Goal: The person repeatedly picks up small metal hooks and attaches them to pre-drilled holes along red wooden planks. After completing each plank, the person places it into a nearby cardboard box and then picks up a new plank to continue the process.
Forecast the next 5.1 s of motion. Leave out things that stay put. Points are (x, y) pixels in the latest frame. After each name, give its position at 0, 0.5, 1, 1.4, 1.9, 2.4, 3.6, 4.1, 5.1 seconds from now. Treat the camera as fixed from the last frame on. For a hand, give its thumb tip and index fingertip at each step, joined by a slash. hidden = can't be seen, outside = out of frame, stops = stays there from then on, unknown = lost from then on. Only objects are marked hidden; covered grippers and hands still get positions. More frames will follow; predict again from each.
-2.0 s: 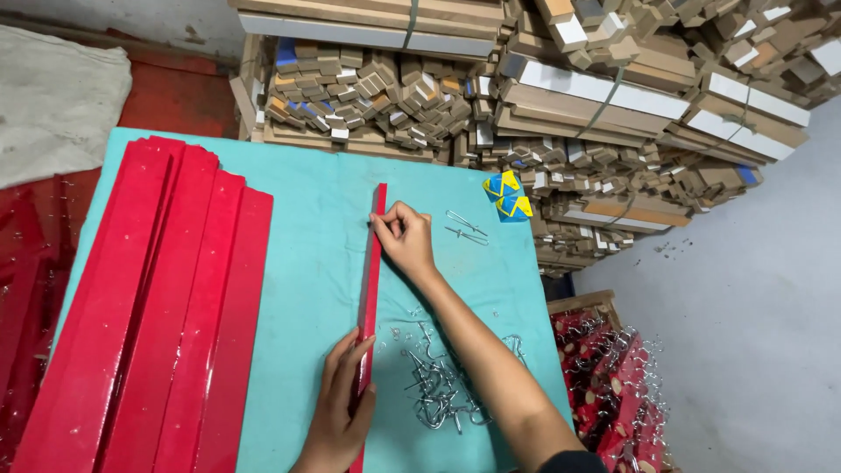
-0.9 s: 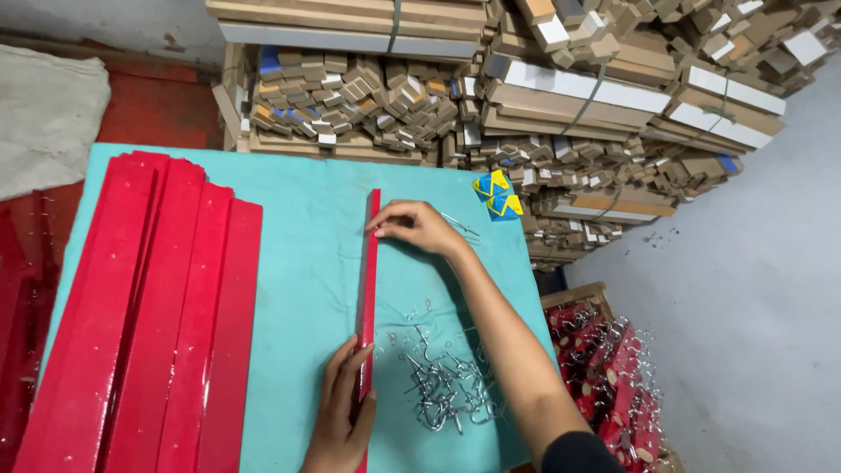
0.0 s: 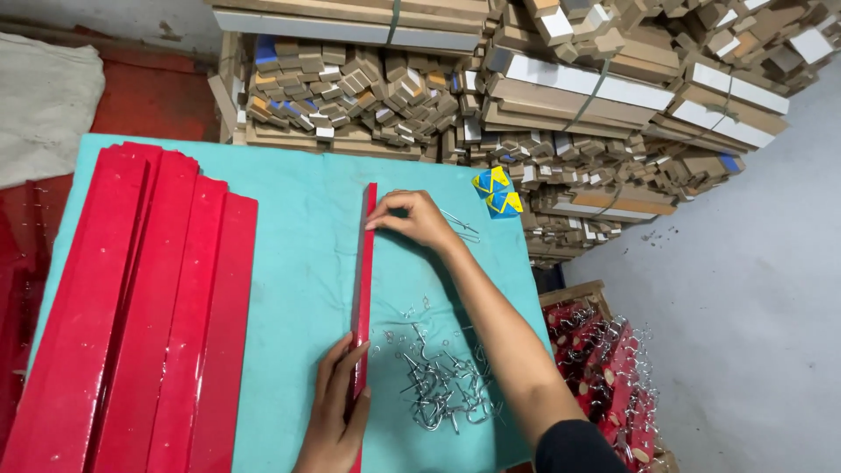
red wooden plank: (363, 322) (359, 323) (363, 306) stops
small metal screw eye: hidden hidden hidden (377, 385) (361, 384) (361, 382) (354, 388) stops
left hand: (365, 388)/(368, 346) (362, 382)/(367, 338) (373, 377)/(351, 319) (390, 441)/(350, 366) (374, 429)/(352, 370) (370, 430)/(352, 372) (366, 433)/(354, 373) stops
right hand: (368, 225)/(368, 223) (391, 249)/(388, 236) (419, 313)/(414, 314) (377, 382)/(384, 376) (365, 384)/(367, 385) (365, 382)/(367, 386) (354, 389)/(369, 404) (352, 387)/(371, 399) (357, 402)/(348, 389)

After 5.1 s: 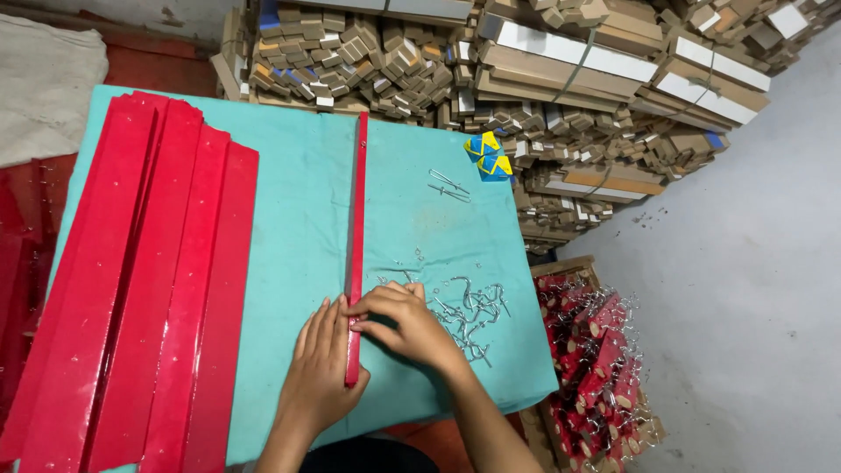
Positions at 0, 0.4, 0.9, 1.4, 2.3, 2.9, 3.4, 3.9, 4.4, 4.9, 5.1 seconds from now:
red wooden plank: (357, 246) (356, 250) (355, 249) (355, 250) (356, 247) (333, 246) (325, 238) (337, 232) stops
small metal screw eye: (363, 145) (363, 145) (363, 145) (363, 145) (363, 145) (328, 140) (321, 139) (328, 133) stops
small metal screw eye: (352, 318) (350, 315) (350, 322) (351, 321) (352, 319) (309, 318) (310, 309) (311, 300) stops
metal hook: hidden hidden hidden hidden hidden hidden (417, 293) (414, 259) (370, 271) (355, 263) (353, 263)
left hand: (359, 366)/(347, 304) (362, 365)/(348, 306) (358, 366)/(346, 303) (357, 366)/(344, 301) (360, 370)/(344, 302) (332, 350)/(307, 302) (312, 345)/(306, 303) (342, 338)/(328, 292) (352, 347)/(333, 292) stops
right hand: (353, 328)/(344, 317) (353, 311)/(365, 335) (350, 327)/(360, 319) (353, 330)/(349, 320) (355, 325)/(357, 318) (402, 308)/(403, 292) (413, 307)/(412, 289) (416, 267)/(412, 253) (369, 268)/(359, 267) (361, 259)/(356, 260) (361, 260)/(356, 262)

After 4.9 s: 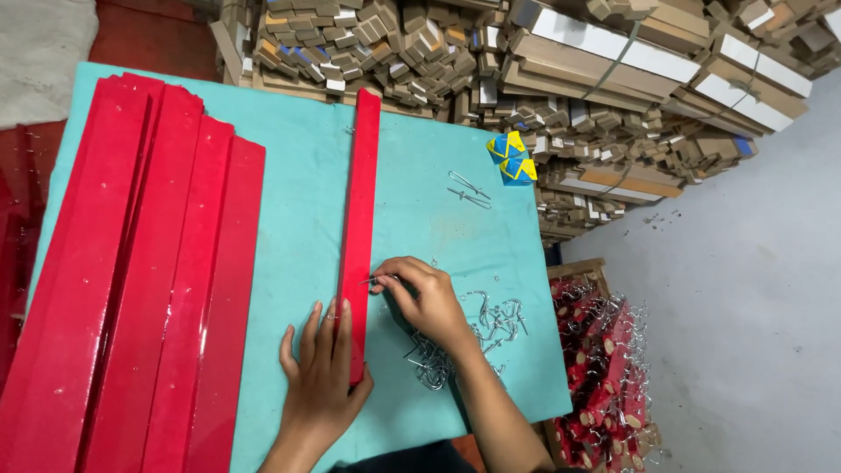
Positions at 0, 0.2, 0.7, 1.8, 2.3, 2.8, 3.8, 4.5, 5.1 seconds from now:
red wooden plank: (359, 236) (359, 236) (357, 236) (359, 237) (366, 244) (324, 279) (356, 267) (358, 278) (363, 270)
small metal screw eye: (350, 130) (350, 130) (350, 130) (350, 130) (377, 137) (371, 154) hidden (348, 173) (348, 173)
small metal screw eye: (332, 317) (332, 317) hidden hidden hidden hidden (336, 405) (330, 374) (330, 374)
metal hook: (374, 280) (373, 280) hidden (384, 296) (421, 291) (451, 281) (443, 313) (415, 204) (398, 141)
left hand: (363, 364)/(348, 307) (363, 364)/(348, 307) (363, 365)/(346, 309) (358, 369)/(350, 310) (359, 366)/(352, 308) (301, 421)/(298, 355) (376, 86)/(357, 105) (359, 182)/(356, 148) (364, 185)/(359, 149)
right hand: (382, 277)/(376, 277) (382, 279)/(376, 280) (379, 297)/(369, 291) (373, 292)/(362, 292) (400, 280)/(393, 275) (432, 278)/(431, 273) (424, 318)/(432, 309) (401, 208)/(405, 200) (393, 141)/(391, 140)

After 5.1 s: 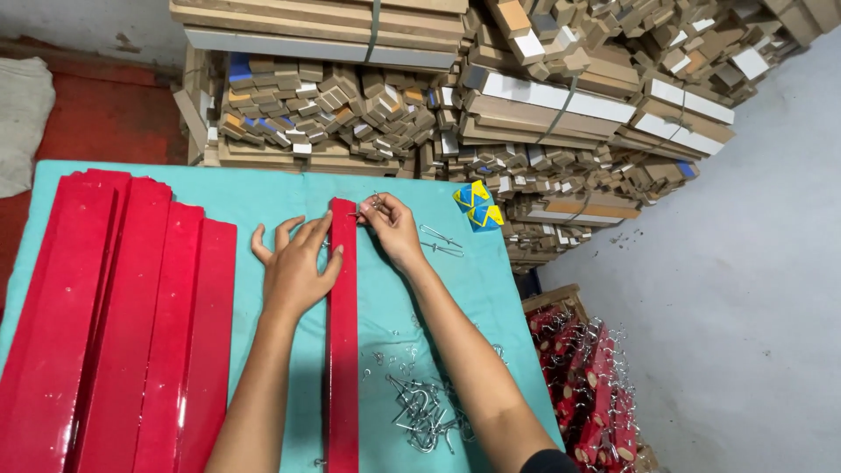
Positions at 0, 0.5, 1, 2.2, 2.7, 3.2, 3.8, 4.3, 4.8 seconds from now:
metal hook: (368, 206) (366, 211) (363, 206) (349, 205) stops
metal hook: hidden hidden hidden hidden (416, 383) (362, 301) (360, 260) (354, 258) (342, 259)
left hand: (337, 252)/(330, 216) (337, 252)/(330, 217) (336, 252)/(329, 218) (334, 248)/(322, 215) (327, 285)/(338, 256) (347, 309)/(347, 310) (337, 297)/(330, 261) (338, 295)/(333, 257) (350, 307)/(314, 244)
right hand: (362, 204)/(361, 202) (363, 205)/(362, 204) (356, 204)/(360, 204) (424, 385)/(427, 367) (419, 390)/(418, 379) (361, 297)/(358, 295) (352, 257)/(351, 253) (347, 258)/(348, 256) (335, 265)/(337, 259)

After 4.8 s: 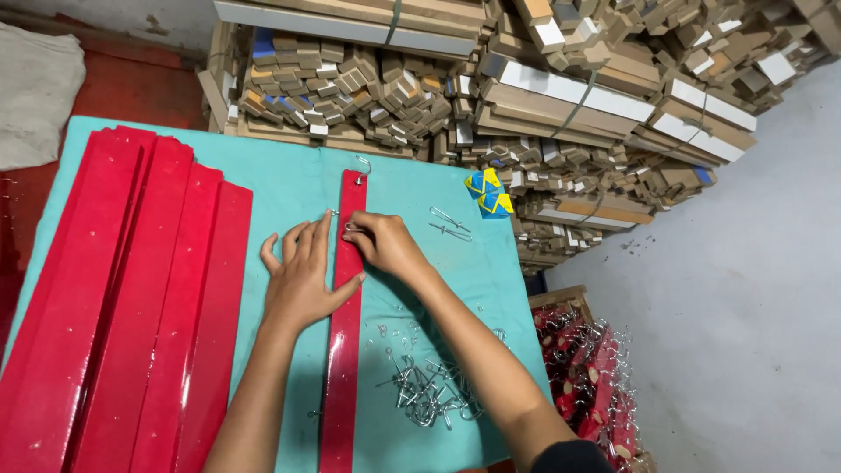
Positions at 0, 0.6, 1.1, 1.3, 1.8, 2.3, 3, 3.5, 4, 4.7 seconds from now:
metal hook: hidden hidden (423, 348) (404, 337) (391, 329) (411, 325) (380, 290) (373, 275) (371, 276) (359, 282)
metal hook: hidden hidden (419, 351) (396, 340) (374, 326) (384, 323) (356, 331) (364, 357) stops
left hand: (359, 279)/(327, 214) (364, 264)/(327, 212) (350, 285)/(350, 249) (377, 337)/(384, 300) (365, 333)/(367, 344) (377, 332)/(377, 347) (337, 334)/(320, 354) (349, 360)/(345, 359) (346, 354)/(350, 349) (337, 358)/(324, 372)
right hand: (347, 238)/(349, 232) (441, 382)/(446, 374) (424, 351)/(422, 345) (396, 337)/(395, 329) (391, 343)/(387, 309) (397, 350)/(406, 303) (374, 282)/(375, 276) (372, 265)/(367, 263) (368, 270)/(361, 273) (365, 278)/(358, 284)

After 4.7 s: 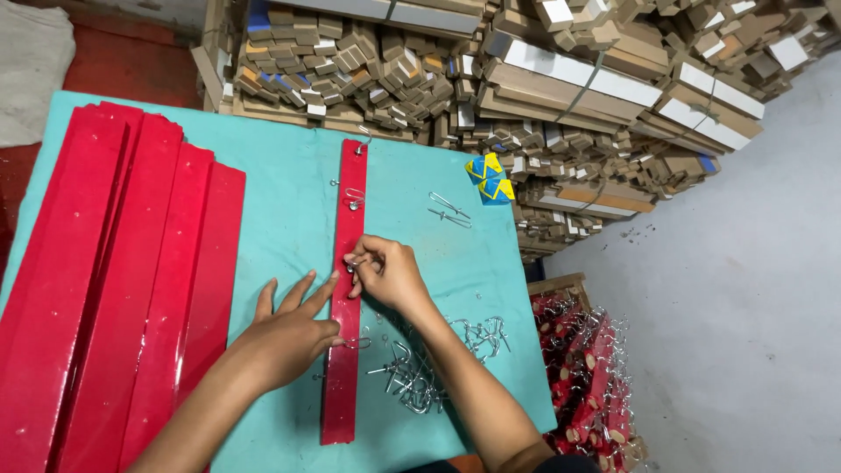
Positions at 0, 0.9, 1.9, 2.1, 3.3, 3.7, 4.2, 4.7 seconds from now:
metal hook: hidden hidden hidden hidden (464, 332) (380, 398) (380, 395) (365, 413)
left hand: (335, 342)/(322, 356) (345, 398)/(331, 346) (362, 416)/(332, 349) (368, 426)/(323, 347) (390, 438)/(335, 341) (359, 444)/(352, 403) (350, 444)/(349, 426) (348, 441)/(337, 407)
right hand: (363, 262)/(356, 268) (369, 347)/(370, 346) (358, 337)/(355, 346) (357, 336)/(354, 345) (464, 324)/(469, 328) (373, 392)/(372, 386) (380, 388)/(376, 384) (364, 406)/(360, 405)

